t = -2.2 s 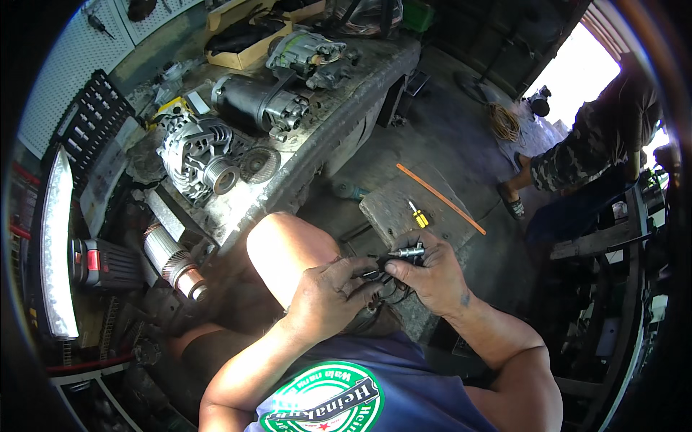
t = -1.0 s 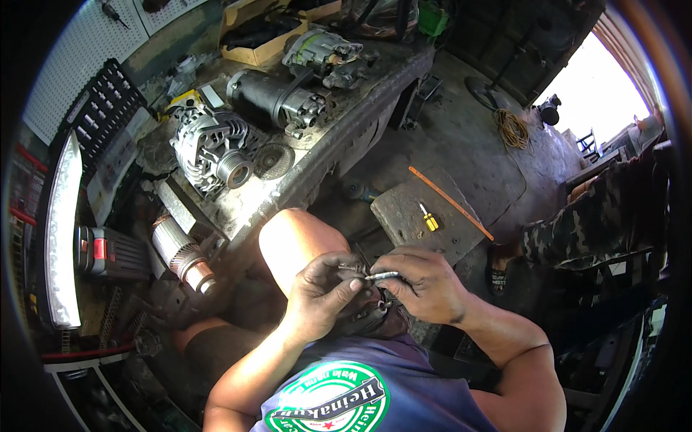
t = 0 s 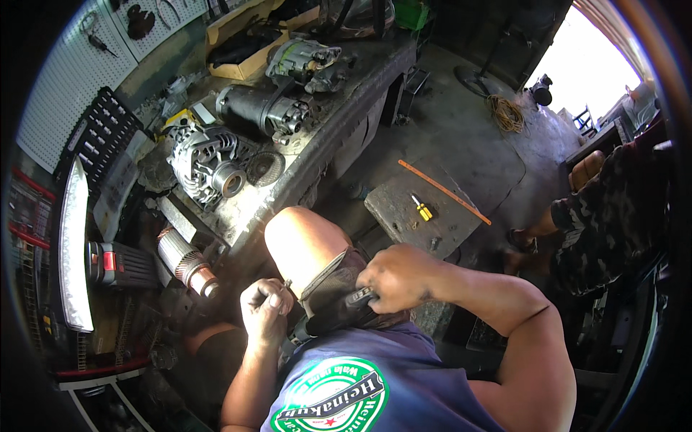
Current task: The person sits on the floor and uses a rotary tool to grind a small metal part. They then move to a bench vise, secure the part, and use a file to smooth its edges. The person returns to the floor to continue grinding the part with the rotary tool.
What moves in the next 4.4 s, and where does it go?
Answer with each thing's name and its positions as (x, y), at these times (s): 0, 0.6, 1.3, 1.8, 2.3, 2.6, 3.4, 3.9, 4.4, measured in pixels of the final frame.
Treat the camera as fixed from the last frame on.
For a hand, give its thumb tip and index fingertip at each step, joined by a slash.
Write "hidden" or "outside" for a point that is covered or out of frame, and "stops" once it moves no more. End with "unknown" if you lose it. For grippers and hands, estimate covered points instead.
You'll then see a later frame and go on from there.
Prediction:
grey corded rotary tool: (348, 303) (445, 186) (427, 204) stops
small metal part: (287, 285) (288, 312) (309, 330) (298, 343) (298, 311) (284, 317) (293, 320) (300, 320) hidden
silver T-handle tap wrench: hidden hidden (366, 312) (327, 320) (319, 302) (305, 309) (301, 313) (320, 307) (328, 269)
left hand: (274, 296)/(275, 301) (286, 321)/(286, 331) (314, 337)/(304, 342) (306, 351)/(292, 356) (302, 319)/(295, 308) (284, 320)/(287, 314) (300, 323)/(298, 315) (302, 325)/(295, 317) (300, 313)/(290, 307)
right hand: (379, 303)/(373, 291) (463, 208)/(468, 205) (348, 329)/(337, 311) (311, 337)/(308, 329) (303, 314)/(305, 303) (310, 317)/(297, 306) (314, 316)/(295, 306) (316, 313)/(315, 314) (319, 290)/(321, 287)

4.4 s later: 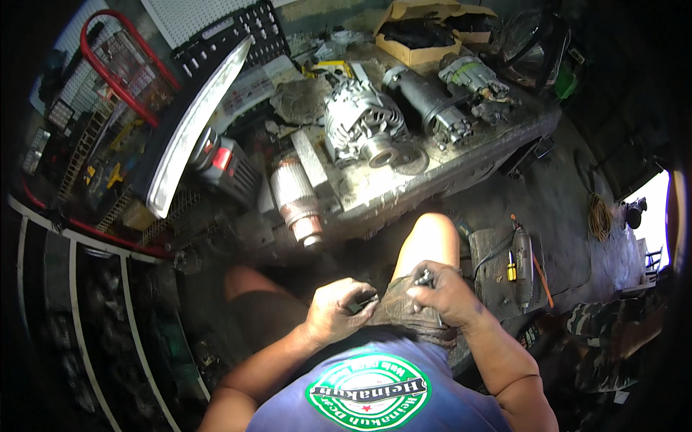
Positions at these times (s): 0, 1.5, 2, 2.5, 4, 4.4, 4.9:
silver T-handle tap wrench: (425, 279) (485, 299) (588, 318) hidden hidden hidden hidden
left hand: (374, 302)/(371, 293) (350, 277)/(355, 253) (588, 332)/(606, 307) unknown
right hand: (408, 292)/(409, 290) (454, 300)/(457, 315) (598, 314)/(572, 310) unknown

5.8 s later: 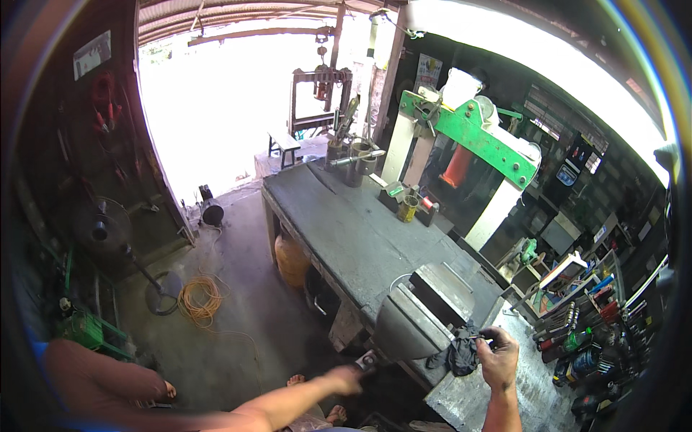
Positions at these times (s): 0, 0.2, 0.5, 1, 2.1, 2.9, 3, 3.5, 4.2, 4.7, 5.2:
silver T-handle tap wrench: (486, 339) (474, 339) (468, 326) (466, 320) (465, 319) (467, 320) (467, 319) (468, 319) (468, 320) (465, 319) (487, 339)
steel vise handle bar: (364, 362) (354, 349) (337, 328) (335, 311) (396, 388) (417, 391) (371, 369) (352, 338) (418, 385) (342, 322) (338, 311)
grey sliding vise jaw: (409, 325) (412, 325) (408, 326) (411, 324) (408, 327) (415, 322) (414, 324) (416, 322) (417, 320) (415, 316) (423, 314)
left hand: (360, 383)/(370, 362) (365, 366)/(371, 341) (341, 354)/(347, 336) (348, 349)/(351, 325) (375, 396)/(392, 378) (382, 403)/(402, 384) (373, 392)/(386, 373) (363, 364)/(369, 351) (392, 392)/(410, 367) (336, 307)/(342, 304) (330, 282)/(332, 284)
right hand: (477, 344)/(479, 337) (469, 340)/(472, 332) (461, 326)/(463, 317) (459, 322)/(461, 314) (457, 322)/(459, 313) (460, 324)/(461, 315) (460, 324)/(461, 315) (461, 324)/(462, 315) (461, 323)/(462, 314) (459, 322)/(460, 312) (485, 341)/(484, 332)

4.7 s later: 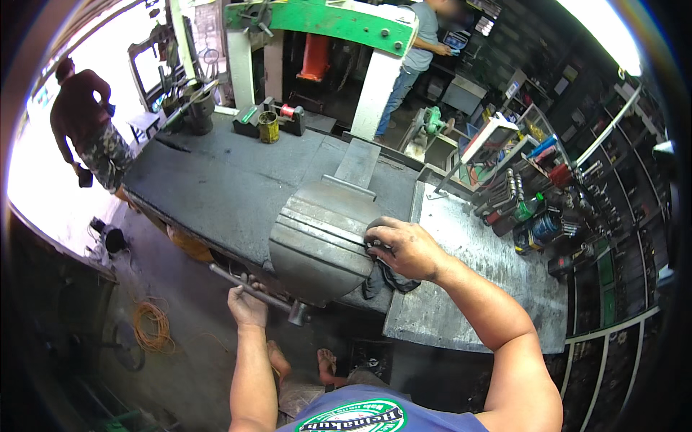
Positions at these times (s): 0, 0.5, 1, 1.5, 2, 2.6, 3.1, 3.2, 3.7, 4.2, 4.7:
silver T-handle tap wrench: (378, 243) (419, 254) (400, 255) (395, 253) (386, 249) (382, 251) (388, 249) (383, 249) (384, 255) (400, 260) (396, 266)
steel vise handle bar: (254, 292) (238, 288) (244, 293) stops
left hand: (237, 282)/(243, 273) (211, 264)/(214, 264) (303, 285)/(308, 262) (368, 259)/(375, 249) (368, 255)/(373, 244) (370, 255)/(375, 245) (369, 256)/(375, 247) (370, 255)/(376, 247) (348, 228)/(354, 219) (200, 206)/(199, 196) (205, 205)/(203, 191)
right hand: (371, 250)/(367, 236) (417, 258)/(411, 245) (400, 262)/(401, 245) (397, 260)/(396, 243) (391, 257)/(385, 240) (397, 259)/(382, 241) (405, 263)/(390, 248) (404, 262)/(387, 247) (401, 264)/(396, 254) (396, 269)/(406, 258) (392, 273)/(402, 263)

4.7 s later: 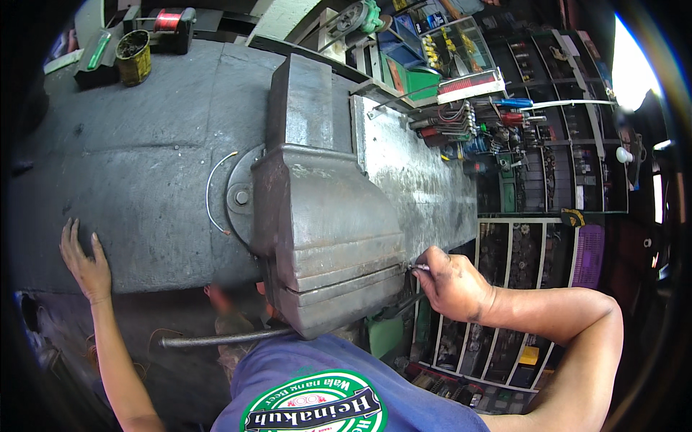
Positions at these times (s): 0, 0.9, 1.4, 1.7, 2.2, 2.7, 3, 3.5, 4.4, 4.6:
silver T-handle tap wrench: (421, 267) (426, 261) (416, 264) (411, 264) (412, 265) (413, 268) (414, 264) (417, 263) (393, 281) (395, 273)
left hand: (87, 236)/(74, 220) (87, 236)/(79, 225) (85, 234)/(77, 225) (85, 234)/(77, 224) (85, 236)/(78, 226) (85, 236)/(78, 228) (85, 238)/(78, 229) (85, 238)/(78, 229) (322, 298)/(320, 276) (375, 277)/(384, 254)
right hand: (417, 274)/(429, 266) (423, 269)/(423, 260) (418, 269)/(417, 260) (426, 273)/(418, 260) (426, 276)/(425, 265) (421, 280)/(423, 270) (430, 282)/(426, 271) (423, 277)/(427, 270) (392, 285)/(389, 280) (394, 279)/(391, 272)

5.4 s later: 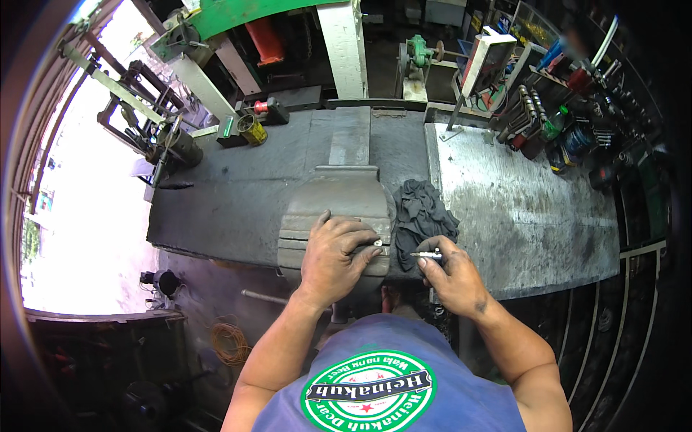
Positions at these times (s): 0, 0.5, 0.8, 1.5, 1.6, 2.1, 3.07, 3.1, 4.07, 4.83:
silver T-handle tap wrench: (428, 255) (415, 249) (410, 248) (425, 261) (430, 258) (418, 254) (394, 242) (394, 242) (419, 249) (420, 257)
left hand: (376, 250)/(374, 238) (382, 251)/(377, 238) (382, 250)/(376, 238) (364, 256)/(369, 241) (368, 256)/(371, 240) (369, 253)/(367, 240) (379, 253)/(377, 237) (379, 253)/(377, 236) (323, 250)/(315, 232) (325, 260)/(319, 240)
right hand: (421, 261)/(420, 253) (408, 255)/(407, 247) (404, 254)/(402, 247) (422, 263)/(414, 261) (427, 259)/(417, 259) (413, 260)/(412, 254) (399, 248)/(393, 238) (399, 249)/(393, 238) (414, 258)/(423, 248) (418, 264)/(422, 251)

